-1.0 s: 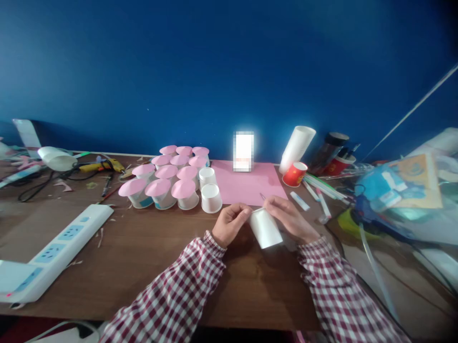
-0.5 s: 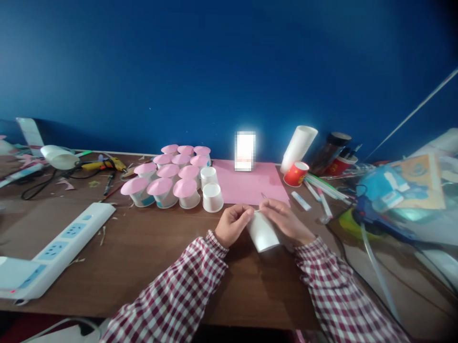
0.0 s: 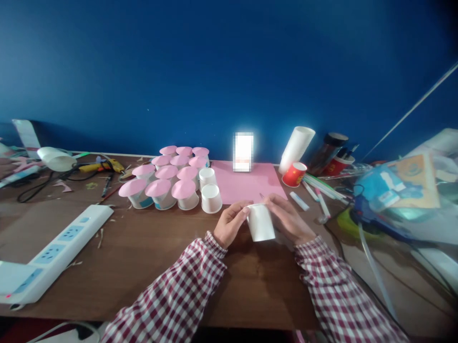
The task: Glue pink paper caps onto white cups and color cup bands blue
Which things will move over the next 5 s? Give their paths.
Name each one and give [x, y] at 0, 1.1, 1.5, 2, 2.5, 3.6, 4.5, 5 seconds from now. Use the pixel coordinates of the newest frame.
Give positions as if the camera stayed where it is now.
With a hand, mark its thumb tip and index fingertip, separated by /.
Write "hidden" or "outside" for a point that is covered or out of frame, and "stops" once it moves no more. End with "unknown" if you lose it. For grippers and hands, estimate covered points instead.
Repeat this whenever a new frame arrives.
white paper cup: [260, 223] [254, 223] [254, 224] [257, 225] [255, 227] [258, 210] [257, 218] [257, 214]
left hand: [248, 208]/[254, 205] [252, 211]/[252, 207] [250, 211]/[248, 212] [252, 212]/[251, 212] [252, 212]/[253, 212] [247, 207]/[245, 220] [246, 208]/[240, 222] [246, 209]/[238, 224]
right hand: [269, 201]/[267, 207] [262, 212]/[253, 208] [260, 212]/[249, 208] unknown

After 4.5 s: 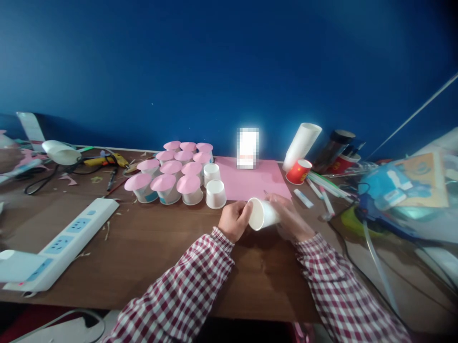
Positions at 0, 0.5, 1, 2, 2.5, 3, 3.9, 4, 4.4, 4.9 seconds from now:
right hand: [272, 197]/[265, 206] [274, 195]/[263, 201] [276, 193]/[261, 198] [270, 195]/[265, 207] unknown

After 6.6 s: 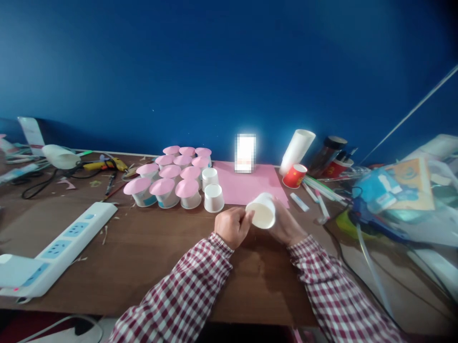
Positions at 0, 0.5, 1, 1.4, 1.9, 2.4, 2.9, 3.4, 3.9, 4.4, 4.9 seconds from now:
white paper cup: [261, 212] [262, 213] [260, 210] [264, 203] [264, 203] [264, 203] [264, 202] [266, 199] [264, 198] [254, 207] [250, 209]
left hand: [249, 212]/[243, 223] [250, 213]/[244, 224] [248, 211]/[243, 223] [245, 204]/[246, 219] [255, 212]/[257, 221] [248, 204]/[249, 217] [251, 205]/[249, 216] [247, 202]/[248, 207] [248, 209]/[242, 203] [261, 218]/[246, 193] [252, 210]/[246, 197]
right hand: [270, 198]/[261, 199] [269, 198]/[260, 201] [270, 197]/[261, 199] [277, 194]/[267, 193] [271, 198]/[268, 194] [270, 199]/[269, 191] [269, 199]/[269, 195] [268, 198]/[269, 192] [266, 200]/[271, 188] [260, 208]/[260, 193] [296, 190]/[293, 187]

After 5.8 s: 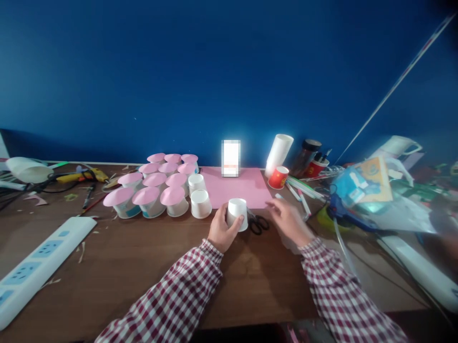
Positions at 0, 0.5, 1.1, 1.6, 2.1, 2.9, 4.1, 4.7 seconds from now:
white marker with blue end: [293, 192] [292, 191] [269, 190] [245, 211] [260, 225] [268, 228] [262, 226] [259, 220]
blue marker cap: hidden hidden [268, 176] [238, 199] [262, 209] [275, 214] [285, 194] [285, 194]
left hand: [242, 217]/[236, 204] [242, 218]/[235, 204] [241, 226]/[232, 200] [229, 205]/[235, 197] [249, 231]/[253, 209] [266, 241]/[267, 244] [258, 233]/[261, 240] [256, 230]/[261, 237]
right hand: [270, 207]/[266, 204] [291, 192]/[290, 196] [270, 199]/[269, 201] [256, 224]/[249, 227] [264, 223]/[253, 227] [282, 208]/[271, 210] [293, 192]/[295, 187] [261, 233]/[251, 220]

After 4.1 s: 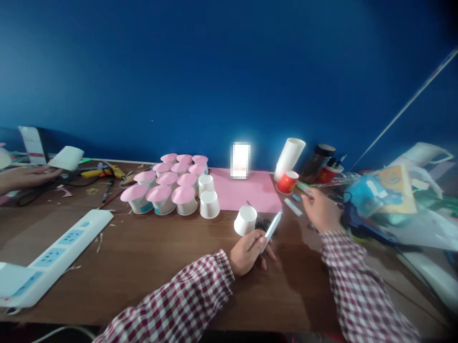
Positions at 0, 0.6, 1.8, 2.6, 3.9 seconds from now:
white marker with blue end: [271, 230] [268, 224] [287, 197] [286, 207] [280, 224]
left hand: [267, 237]/[269, 244] [264, 234]/[269, 241] [254, 219]/[245, 202] [237, 203]/[248, 203] [236, 203]/[251, 205]
right hand: [303, 197]/[306, 192] [269, 238]/[260, 223] [285, 199]/[282, 198] [288, 203]/[281, 208] [268, 222]/[263, 220]

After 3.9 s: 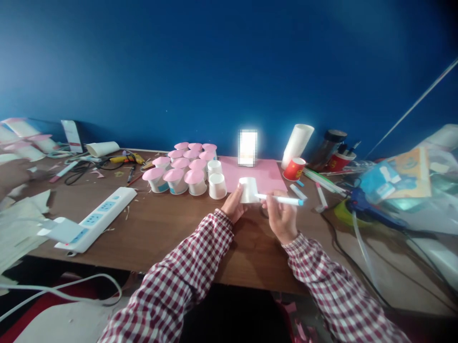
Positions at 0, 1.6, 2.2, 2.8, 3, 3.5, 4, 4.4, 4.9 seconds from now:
white marker with blue end: [281, 199] [261, 214] [258, 214] [295, 190] [292, 192] [276, 199] stops
right hand: [269, 197]/[265, 196] [254, 205]/[249, 200] [253, 206]/[247, 200] [283, 190]/[279, 188] [280, 190]/[276, 193] [265, 200]/[262, 197] [266, 198]/[265, 194] [268, 199]/[264, 199] [268, 198]/[263, 200]

